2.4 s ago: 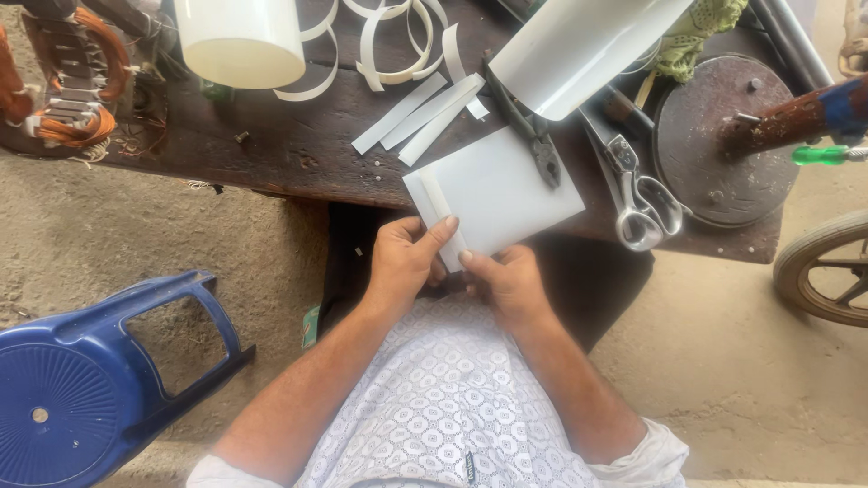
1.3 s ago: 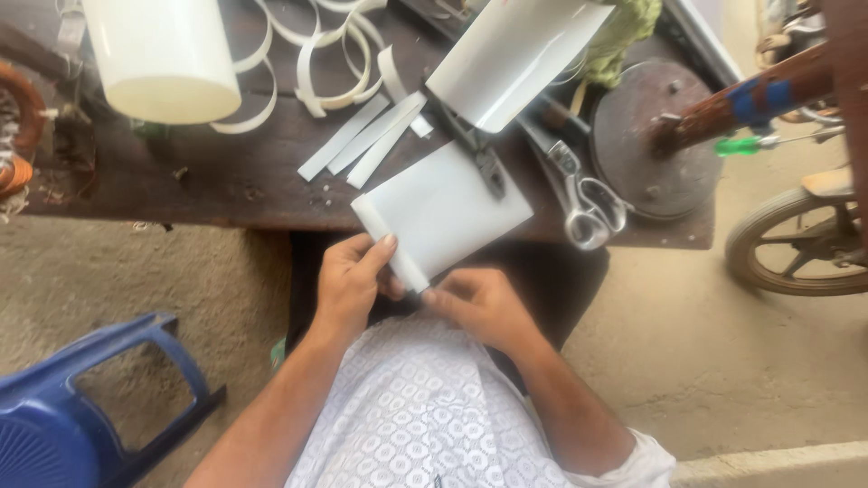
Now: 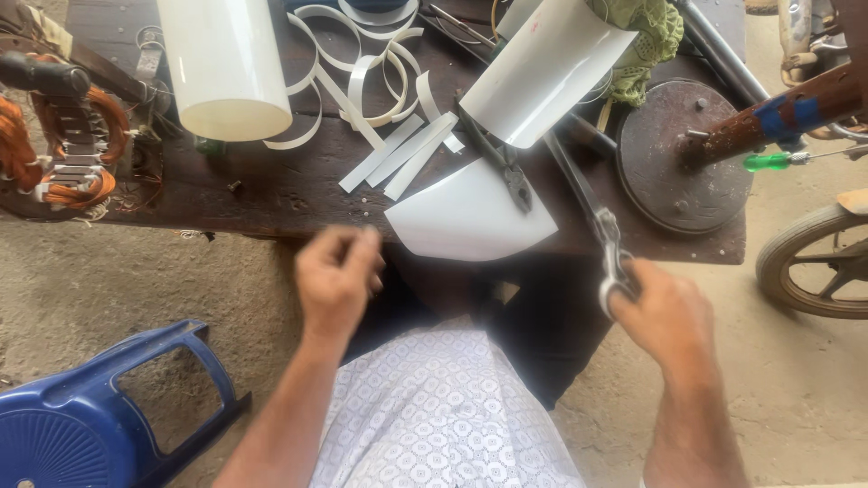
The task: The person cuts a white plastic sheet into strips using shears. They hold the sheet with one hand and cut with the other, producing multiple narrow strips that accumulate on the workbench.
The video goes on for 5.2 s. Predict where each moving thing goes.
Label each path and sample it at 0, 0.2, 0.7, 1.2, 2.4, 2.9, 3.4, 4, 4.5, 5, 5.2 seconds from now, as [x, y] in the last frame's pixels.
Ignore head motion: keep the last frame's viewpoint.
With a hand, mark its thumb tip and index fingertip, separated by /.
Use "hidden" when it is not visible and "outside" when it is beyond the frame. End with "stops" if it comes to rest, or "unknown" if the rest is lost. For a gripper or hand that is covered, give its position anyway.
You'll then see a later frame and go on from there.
large metal shears: [605, 230] [616, 277] [534, 368] [492, 326] [490, 325] [483, 315] [477, 313] [471, 304] [521, 345] [521, 344] [518, 352]
white plastic sheet: [469, 217] [469, 217] [478, 223] [478, 223] [479, 221] [480, 216] [481, 216] [486, 215] stops
long thin white plastic strip: [567, 174] [574, 207] [560, 213] stops
white plastic strip: hidden hidden hidden hidden hidden hidden hidden [431, 253] [378, 148] [358, 134] [358, 134]
left hand: [374, 237]/[375, 245] [423, 283]/[415, 263] [435, 265]/[434, 265] [441, 262]/[437, 245] [440, 265]/[431, 243] [439, 266]/[428, 245] [438, 268]/[426, 245] [435, 269]/[423, 247] [376, 144]/[350, 105] [459, 269]/[458, 258] [452, 259]/[455, 259]
right hand: [606, 290]/[621, 272] [601, 331]/[613, 327] [556, 422]/[555, 408] [504, 385]/[502, 371] [496, 380]/[506, 382] [489, 368]/[500, 374] [481, 363]/[491, 375] [473, 345]/[483, 361] [546, 406]/[548, 394] [537, 400]/[545, 393] [537, 414]/[545, 396]

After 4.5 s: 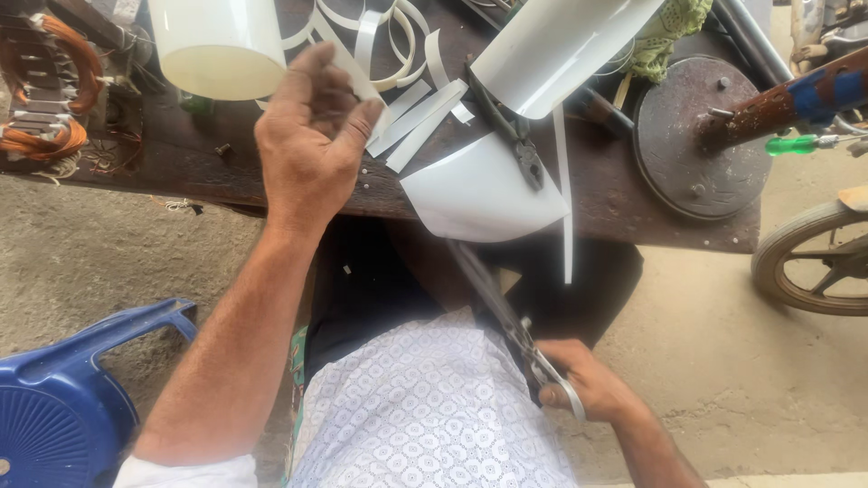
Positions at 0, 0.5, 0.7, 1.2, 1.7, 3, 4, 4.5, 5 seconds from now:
large metal shears: [517, 332] [516, 331] [513, 338] [500, 319] [497, 314] [494, 314] [481, 300] [476, 292] [491, 317]
white plastic strip: [369, 119] [343, 101] stops
white plastic strip: hidden hidden hidden hidden hidden hidden hidden [427, 234] [392, 149]
left hand: [366, 109]/[337, 63] [455, 252]/[453, 240] [447, 241]/[450, 242] [445, 237]/[450, 246] [447, 242]/[454, 251] [444, 245]/[453, 254] [438, 252]/[448, 264] [435, 253]/[445, 265] [388, 170]/[389, 175]
right hand: [542, 396]/[543, 383] [532, 389]/[539, 381] [532, 403]/[539, 384] [518, 379]/[506, 361] [509, 373]/[503, 359] [503, 368]/[500, 357] [489, 361]/[499, 360] [482, 342]/[492, 351] [516, 376]/[509, 367]

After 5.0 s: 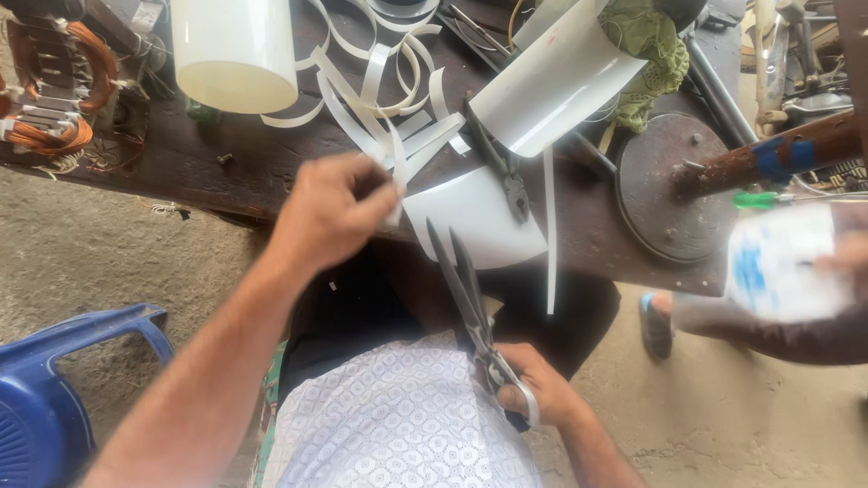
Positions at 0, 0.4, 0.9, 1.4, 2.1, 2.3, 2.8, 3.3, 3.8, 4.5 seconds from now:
large metal shears: [481, 339] [514, 371] [504, 361] [489, 335] [486, 332] [486, 336] [476, 318] [471, 306] [468, 304] [496, 363]
white plastic strip: [397, 169] [446, 141] stops
white plastic strip: hidden hidden hidden hidden hidden hidden hidden hidden [432, 245] [356, 111]
left hand: [392, 189]/[391, 193] [405, 229]/[402, 241] [444, 257]/[447, 267] [445, 257]/[448, 271] [442, 257]/[448, 271] [440, 257]/[447, 271] [441, 259]/[448, 274] [446, 264]/[451, 279] [440, 260]/[445, 276] [385, 127]/[365, 129]
right hand: [504, 400]/[496, 390] [531, 428]/[527, 414] [522, 421]/[527, 408] [499, 396]/[489, 368] [496, 385]/[498, 382] [491, 384]/[502, 391] [481, 367]/[485, 374] [474, 351]/[479, 362] [467, 346]/[475, 360] [520, 411]/[514, 379]

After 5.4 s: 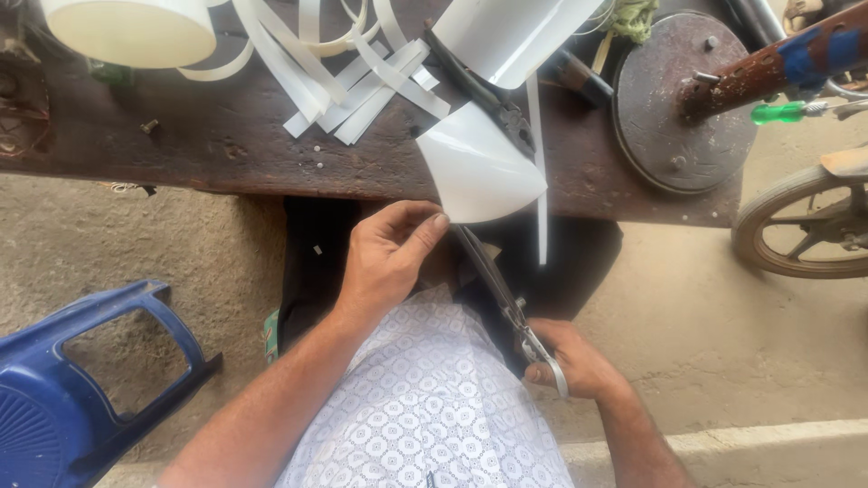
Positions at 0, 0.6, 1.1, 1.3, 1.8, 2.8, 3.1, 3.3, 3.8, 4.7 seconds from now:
large metal shears: [514, 314] [502, 297] [491, 289] [487, 290] [484, 295] [468, 280] [466, 285] [463, 274] [465, 243] [485, 211]
white plastic sheet: [479, 168] [475, 171] [471, 172] [470, 172] [460, 175] [460, 167] [469, 176] [479, 176] [512, 150] [454, 89]
white plastic strip: hidden hidden hidden hidden hidden hidden hidden hidden [427, 176] outside
left hand: [443, 222]/[446, 216] [441, 215]/[445, 224] [436, 216]/[441, 224] [435, 216]/[442, 226] [427, 217]/[435, 228] [399, 189]/[409, 194] [403, 180]/[412, 190] [408, 177]/[420, 182] [421, 146]/[434, 156] [330, 9]/outside
right hand: [528, 378]/[528, 354] [514, 364]/[518, 345] [501, 355]/[504, 334] [495, 356]/[494, 328] [489, 349]/[499, 343] [467, 338]/[477, 338] [456, 349]/[474, 330] [451, 339]/[468, 320] [449, 307]/[463, 301] [477, 281]/[478, 289]

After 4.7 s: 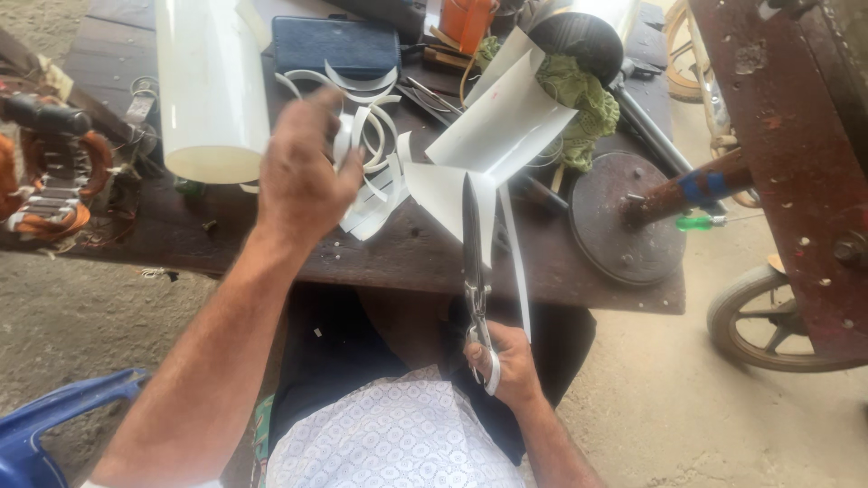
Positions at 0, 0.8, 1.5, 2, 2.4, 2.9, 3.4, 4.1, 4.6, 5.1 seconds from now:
large metal shears: [476, 291] [470, 339] [462, 319] [454, 324] [452, 327] [453, 322] [450, 321] [446, 296] [493, 340] [491, 374]
white plastic sheet: [450, 201] [484, 206] [470, 223] [464, 228] [461, 230] [470, 235] [469, 237] [468, 224] [480, 229] [496, 226]
white plastic strip: [353, 136] [371, 151] [371, 151] [371, 151] [371, 151] [371, 151] [371, 151] [371, 151] hidden hidden
white plastic strip: hidden hidden hidden hidden hidden hidden hidden [411, 231] [373, 194] [373, 194]
left hand: [367, 153]/[351, 103] [444, 183]/[420, 139] [445, 241]/[437, 199] [435, 250]/[425, 204] [431, 253]/[423, 207] [431, 265]/[425, 215] [429, 279]/[423, 226] [411, 259]/[403, 209] [460, 229]/[447, 191] [470, 233]/[473, 202]
right hand: [471, 350]/[473, 360] [470, 398]/[466, 385] [459, 374]/[462, 374] [449, 380]/[458, 381] [448, 381]/[457, 386] [444, 376]/[455, 384] [437, 373]/[450, 379] [436, 345]/[442, 359] [486, 394]/[487, 395] [499, 429]/[492, 413]

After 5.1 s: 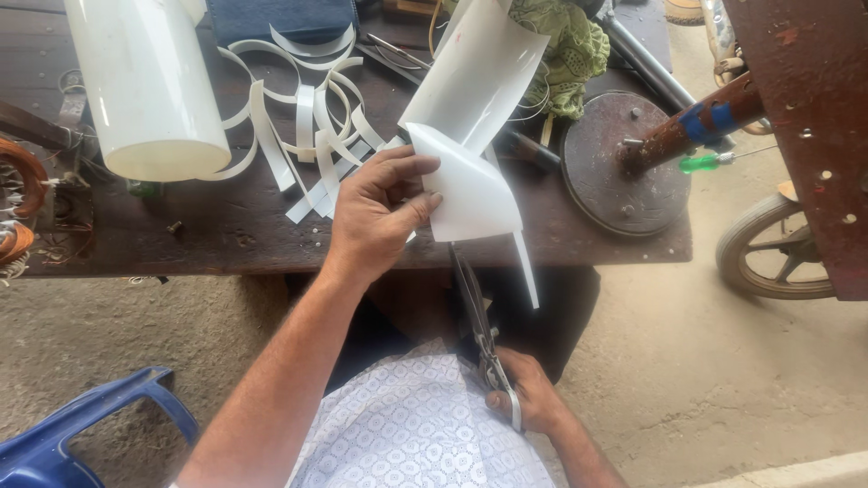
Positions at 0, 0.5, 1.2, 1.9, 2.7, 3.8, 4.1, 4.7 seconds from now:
large metal shears: [484, 342] [465, 312] [457, 311] [457, 300] [467, 266] [487, 320] [480, 297] [472, 301]
white plastic sheet: [467, 190] [455, 193] [446, 199] [468, 195] [444, 197] [449, 182] [456, 179] [446, 169]
white plastic strip: hidden hidden hidden [428, 223] [376, 167] hidden hidden hidden
left hand: [439, 201]/[438, 166] [429, 215]/[412, 154] [421, 223]/[403, 160] [430, 242]/[414, 178] [374, 196]/[372, 157] [435, 190]/[410, 166] [433, 209]/[423, 174] [423, 194]/[430, 156]
right hand: [493, 398]/[490, 379] [467, 375]/[468, 359] [453, 367]/[464, 362] [445, 356]/[457, 358] [459, 319]/[466, 333] [486, 382]/[486, 369] [476, 357]/[479, 349] [471, 366]/[471, 350]

